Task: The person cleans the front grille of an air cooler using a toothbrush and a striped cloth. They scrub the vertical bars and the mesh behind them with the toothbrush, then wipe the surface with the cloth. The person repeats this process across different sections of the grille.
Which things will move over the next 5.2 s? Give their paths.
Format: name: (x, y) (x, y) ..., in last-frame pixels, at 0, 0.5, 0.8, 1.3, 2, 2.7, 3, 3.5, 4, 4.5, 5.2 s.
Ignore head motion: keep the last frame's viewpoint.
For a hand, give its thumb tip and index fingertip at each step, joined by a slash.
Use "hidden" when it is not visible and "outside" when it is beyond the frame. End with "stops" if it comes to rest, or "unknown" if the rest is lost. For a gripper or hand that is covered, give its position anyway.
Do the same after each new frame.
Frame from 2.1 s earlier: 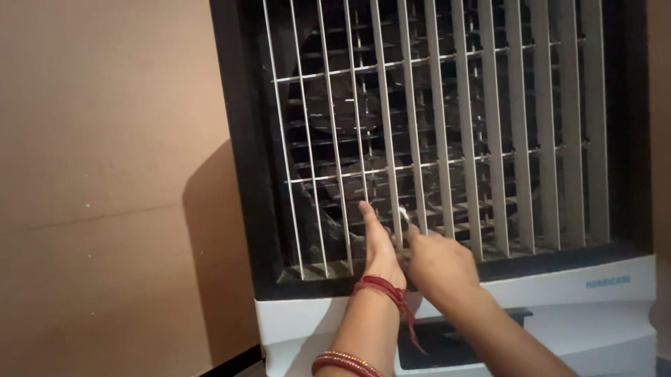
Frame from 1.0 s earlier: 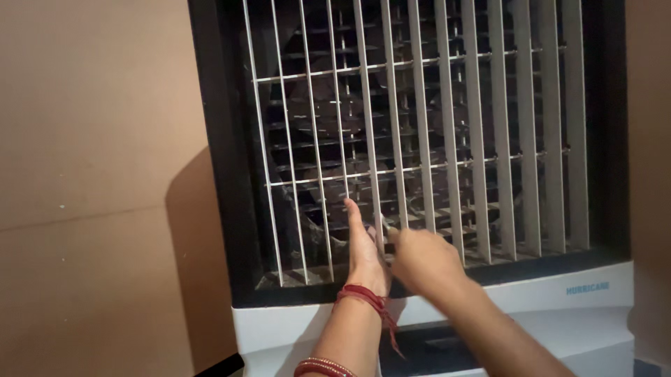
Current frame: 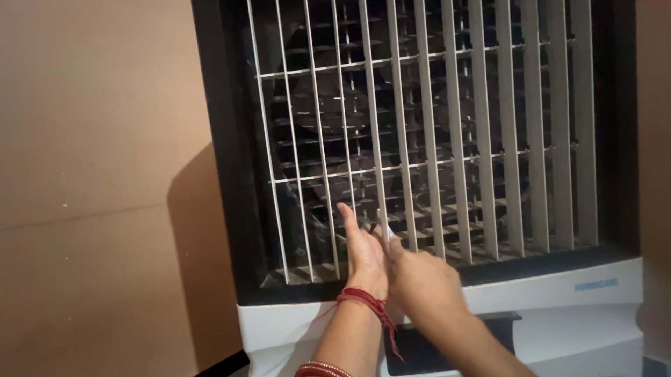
blue and white toothbrush: (391, 237) (392, 237) (390, 239) (388, 243) (391, 235) (423, 222) (397, 225) (416, 220) (423, 224) (416, 233) (411, 225)
left hand: (340, 207)/(372, 226) (333, 212)/(372, 213) (337, 214)/(381, 214) (332, 216)/(364, 228) (336, 210)/(362, 229) (378, 218)/(383, 230) (364, 202)/(383, 202) (372, 202)/(408, 205) (373, 197)/(387, 206) (355, 200)/(372, 213) (360, 200)/(397, 210)
right hand: (401, 264)/(396, 244) (424, 270)/(400, 237) (431, 274)/(394, 238) (413, 283)/(396, 247) (412, 271)/(397, 241) (450, 245)/(432, 226) (414, 247)/(402, 231) (426, 244)/(422, 237) (442, 253)/(433, 243) (436, 256)/(421, 243) (424, 244)/(417, 242)

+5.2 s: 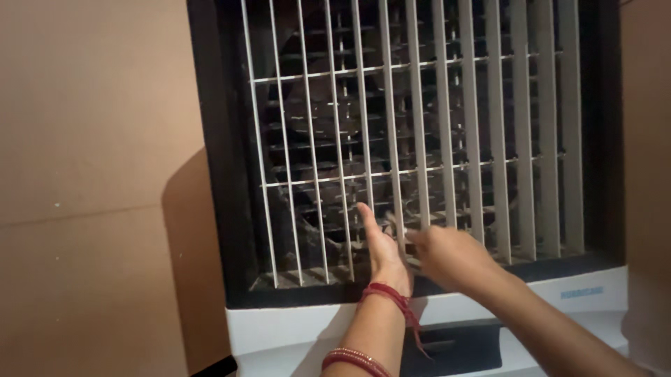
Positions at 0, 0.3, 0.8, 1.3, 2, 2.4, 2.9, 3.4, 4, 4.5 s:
blue and white toothbrush: (410, 231) (409, 227) (414, 231) (412, 241) (439, 245) (414, 243) (420, 242) (419, 229) (453, 257) (457, 233)
left hand: (360, 205)/(395, 217) (361, 205)/(400, 212) (366, 207)/(399, 222) (360, 208)/(385, 213) (368, 212)/(393, 212) (364, 211)/(384, 220) (359, 214)/(376, 216) (362, 214)/(407, 218) (383, 216)/(387, 228) (415, 231)/(408, 227)
right hand: (423, 250)/(415, 249) (421, 242)/(412, 239) (435, 253)/(423, 247) (439, 264)/(419, 244) (447, 281)/(441, 249) (432, 269)/(415, 243) (436, 288)/(427, 249) (425, 249)/(422, 240) (505, 306)/(465, 259) (487, 256)/(468, 240)

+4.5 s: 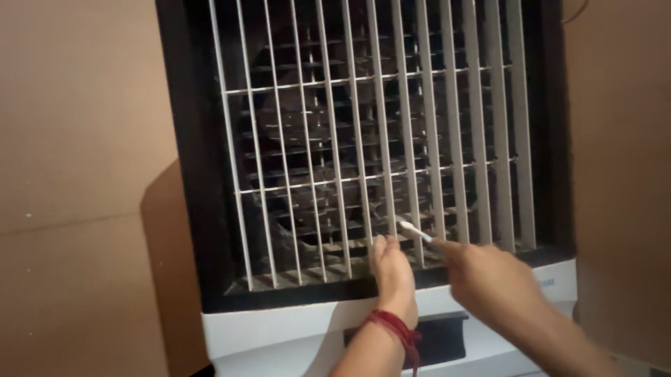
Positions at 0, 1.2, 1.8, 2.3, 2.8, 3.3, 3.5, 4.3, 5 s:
blue and white toothbrush: (428, 239) (449, 287) outside outside outside outside outside outside outside
left hand: (389, 238)/(383, 233) (409, 273)/(398, 265) outside outside outside outside outside outside outside
right hand: (456, 262)/(439, 246) (467, 299)/(463, 292) outside outside outside outside outside outside outside

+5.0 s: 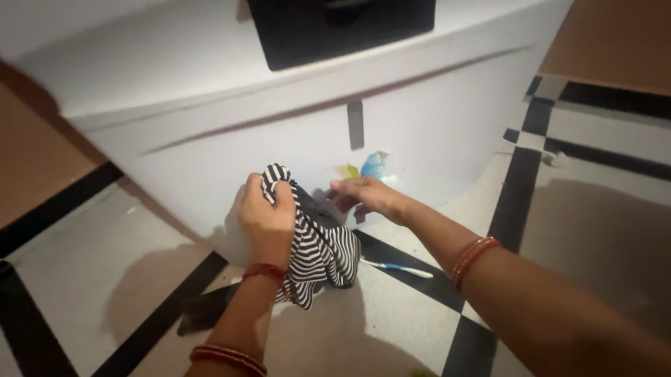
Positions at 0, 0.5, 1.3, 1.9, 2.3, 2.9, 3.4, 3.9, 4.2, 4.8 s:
left hand: (279, 184)/(270, 186) outside unknown
right hand: (336, 187)/(331, 197) (309, 79)/(315, 104) outside unknown

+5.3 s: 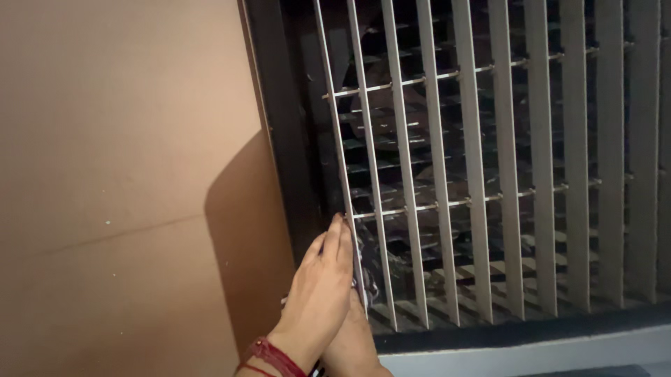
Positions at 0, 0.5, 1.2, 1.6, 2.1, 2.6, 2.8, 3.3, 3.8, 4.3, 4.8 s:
black and white striped cloth: (363, 272) (317, 357) (392, 261) (405, 236) (383, 201) (386, 265) (384, 271) (397, 266) (387, 241) (416, 239) (414, 248)
left hand: (334, 271)/(342, 225) (337, 278)/(340, 254) (373, 240)/(381, 231) (357, 196)/(361, 191) (348, 183)/(343, 170) (352, 190)/(347, 193) (346, 196)/(338, 190) (347, 209)/(340, 191) (343, 211)/(346, 183) (382, 193)/(381, 180) (391, 216)/(387, 173)
right hand: (300, 306)/(309, 279) (321, 323)/(321, 302) (391, 257)/(397, 227) (429, 201)/(428, 188) (382, 249)/(381, 227) (349, 222)/(349, 212) (353, 232)/(369, 225) (369, 251)/(380, 240) (383, 234)/(390, 227) (412, 196)/(416, 178) (391, 172)/(397, 171)

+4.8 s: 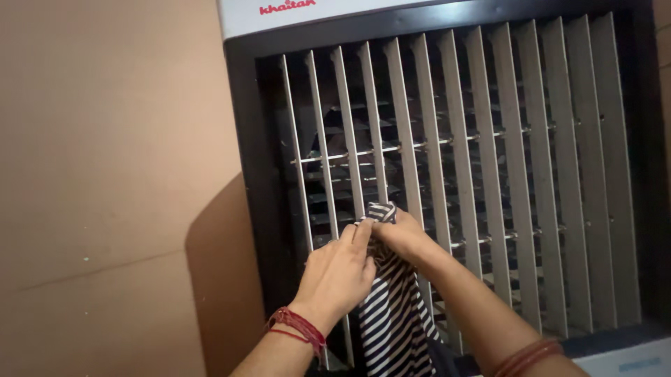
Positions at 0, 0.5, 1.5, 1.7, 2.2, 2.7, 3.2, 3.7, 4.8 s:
black and white striped cloth: (389, 288) (379, 267) (396, 281) (401, 273) (400, 285) (395, 276) (402, 273) (394, 306) (401, 277)
left hand: (368, 259)/(365, 221) (365, 268)/(366, 240) (380, 278)/(382, 268) (387, 280)/(388, 272) (385, 280)/(392, 269) (372, 298)/(391, 266) (367, 301)/(398, 268) (375, 291)/(393, 255) (367, 309)/(400, 269)
right hand: (369, 220)/(374, 219) (390, 259)/(390, 242) (373, 297)/(382, 286) (371, 297)/(379, 292) (380, 280)/(376, 286) (373, 298)/(380, 299) (389, 285)/(385, 291) (386, 270)/(374, 281) (380, 298)/(383, 298)

